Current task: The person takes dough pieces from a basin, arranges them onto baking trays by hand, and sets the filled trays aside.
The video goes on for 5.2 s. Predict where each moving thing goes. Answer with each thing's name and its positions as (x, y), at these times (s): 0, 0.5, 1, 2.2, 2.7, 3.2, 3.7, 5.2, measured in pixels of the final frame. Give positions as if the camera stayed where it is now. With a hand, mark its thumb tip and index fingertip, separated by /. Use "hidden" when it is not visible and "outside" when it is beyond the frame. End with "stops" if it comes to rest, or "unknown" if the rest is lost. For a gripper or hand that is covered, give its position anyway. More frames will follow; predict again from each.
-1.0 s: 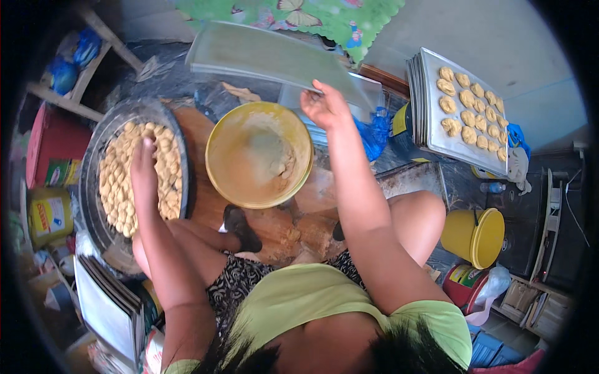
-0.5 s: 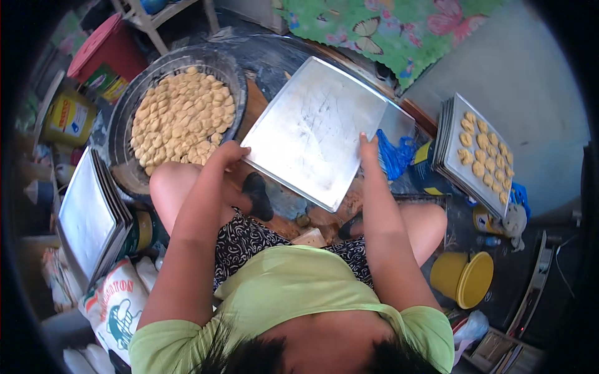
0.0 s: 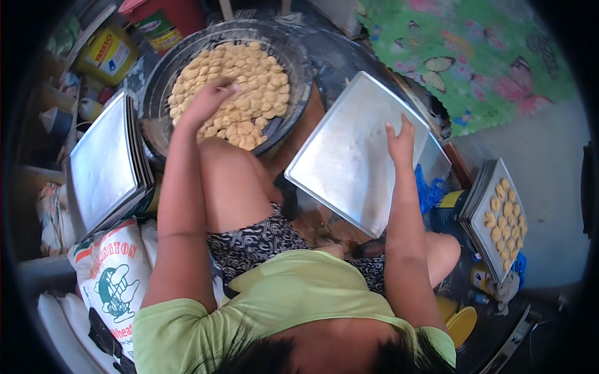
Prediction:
metal baking tray: (358, 154) (364, 126) stops
clump of dough pieces: hidden hidden hidden (272, 126) (258, 138) (243, 142) (256, 146) (307, 66)
left hand: (237, 87)/(232, 80) (225, 101)/(211, 98) (263, 94)/(258, 75) (273, 120)/(264, 105) (255, 113)/(242, 100) (226, 132)/(210, 130) (241, 131)/(228, 140) (299, 73)/(287, 48)
right hand: (390, 123)/(405, 116) (272, 147)/(282, 139) (270, 151)/(278, 143) (278, 100)/(288, 89) (259, 134)/(268, 114) (242, 127)/(252, 131) (259, 113)/(273, 120) (312, 80)/(316, 50)

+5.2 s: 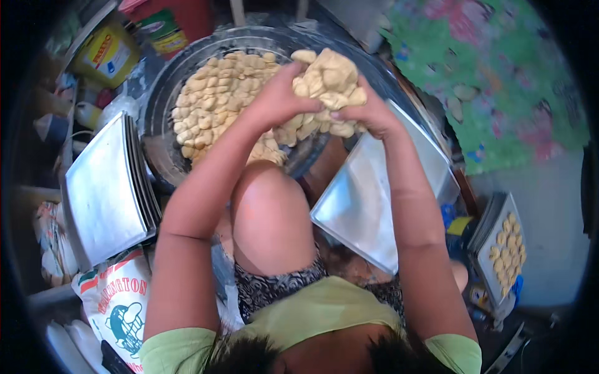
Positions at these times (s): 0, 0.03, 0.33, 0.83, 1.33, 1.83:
clump of dough pieces: (326, 92) (337, 95) (404, 172) (385, 191) stops
small dough piece: hidden hidden hidden (373, 145) (377, 123) (393, 119)
round dough piece: hidden hidden hidden (412, 147) (403, 143) (405, 131)
oval dough piece: hidden hidden hidden (418, 160) (419, 152) (420, 145)
left hand: (317, 101)/(303, 66) (331, 106)/(316, 67) (397, 179)/(393, 139) (384, 162)/(380, 144) (379, 124)/(377, 115) (394, 124)/(395, 116)
right hand: (332, 110)/(337, 70) (346, 115)/(350, 73) (408, 186)/(415, 149) (409, 183)/(412, 170) (398, 143)/(403, 130) (413, 151)/(419, 143)

